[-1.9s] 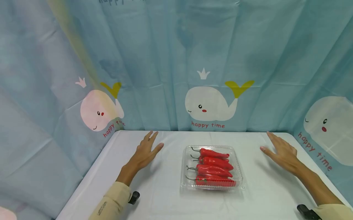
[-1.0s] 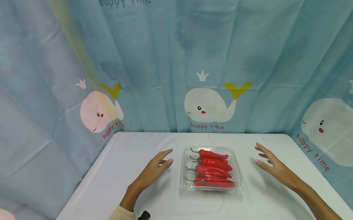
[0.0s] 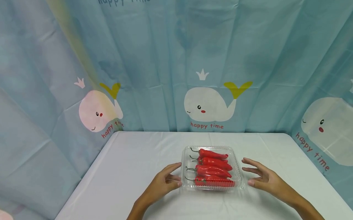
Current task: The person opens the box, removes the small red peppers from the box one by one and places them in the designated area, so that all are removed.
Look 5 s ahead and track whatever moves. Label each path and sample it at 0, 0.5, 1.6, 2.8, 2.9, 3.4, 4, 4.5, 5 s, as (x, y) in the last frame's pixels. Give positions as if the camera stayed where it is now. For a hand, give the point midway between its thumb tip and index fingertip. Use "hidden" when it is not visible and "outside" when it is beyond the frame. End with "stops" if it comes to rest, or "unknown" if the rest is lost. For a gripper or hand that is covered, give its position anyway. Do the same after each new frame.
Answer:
right hand: (244, 171) (241, 176) (239, 177) stops

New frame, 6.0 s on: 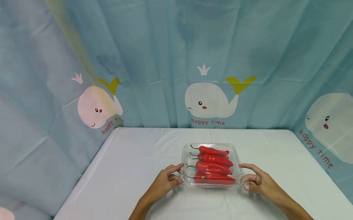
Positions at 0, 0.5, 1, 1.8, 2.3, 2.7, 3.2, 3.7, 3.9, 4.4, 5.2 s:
left hand: (180, 173) (180, 173) (180, 173) (179, 171) (179, 168) (178, 166) (179, 164) (181, 165) stops
right hand: (239, 177) (240, 177) (240, 175) (241, 173) (240, 170) (239, 166) (239, 161) (238, 155) (237, 152) (234, 147) (232, 144)

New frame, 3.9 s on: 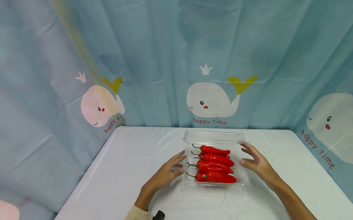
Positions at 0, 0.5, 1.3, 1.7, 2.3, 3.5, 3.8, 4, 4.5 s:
right hand: (238, 152) (236, 146) (233, 143) (232, 144) (231, 145) (230, 153) (226, 156) (224, 158) (218, 162)

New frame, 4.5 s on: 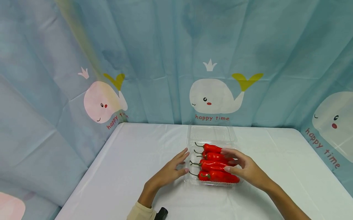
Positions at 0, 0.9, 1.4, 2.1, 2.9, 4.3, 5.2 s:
red chili pepper: (217, 166) (217, 166) (217, 165) (216, 165) (220, 160) (237, 153) (247, 151)
right hand: (221, 160) (216, 164) (216, 163) (214, 165) (219, 161) (237, 152) (248, 149)

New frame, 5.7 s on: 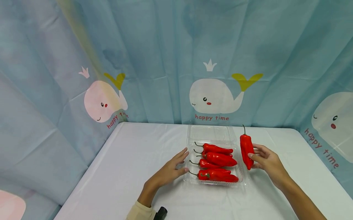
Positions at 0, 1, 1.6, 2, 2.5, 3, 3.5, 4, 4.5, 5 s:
right hand: (248, 149) (250, 153) (251, 155) (250, 154) (251, 154) (255, 153) (256, 150) (250, 147) (243, 149) (235, 156)

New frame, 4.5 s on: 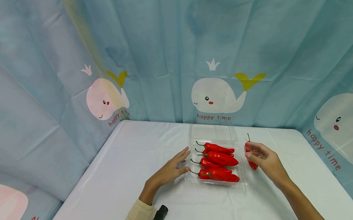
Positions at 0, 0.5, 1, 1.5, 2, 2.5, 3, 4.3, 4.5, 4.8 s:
red chili pepper: (224, 177) (224, 177) (224, 177) (224, 177) (224, 177) (224, 177) (222, 176) (222, 173) (223, 171) (225, 168)
right hand: (245, 149) (237, 155) (230, 162) (223, 168) (220, 171) (219, 173) (217, 173) (217, 172) (217, 170) (220, 165)

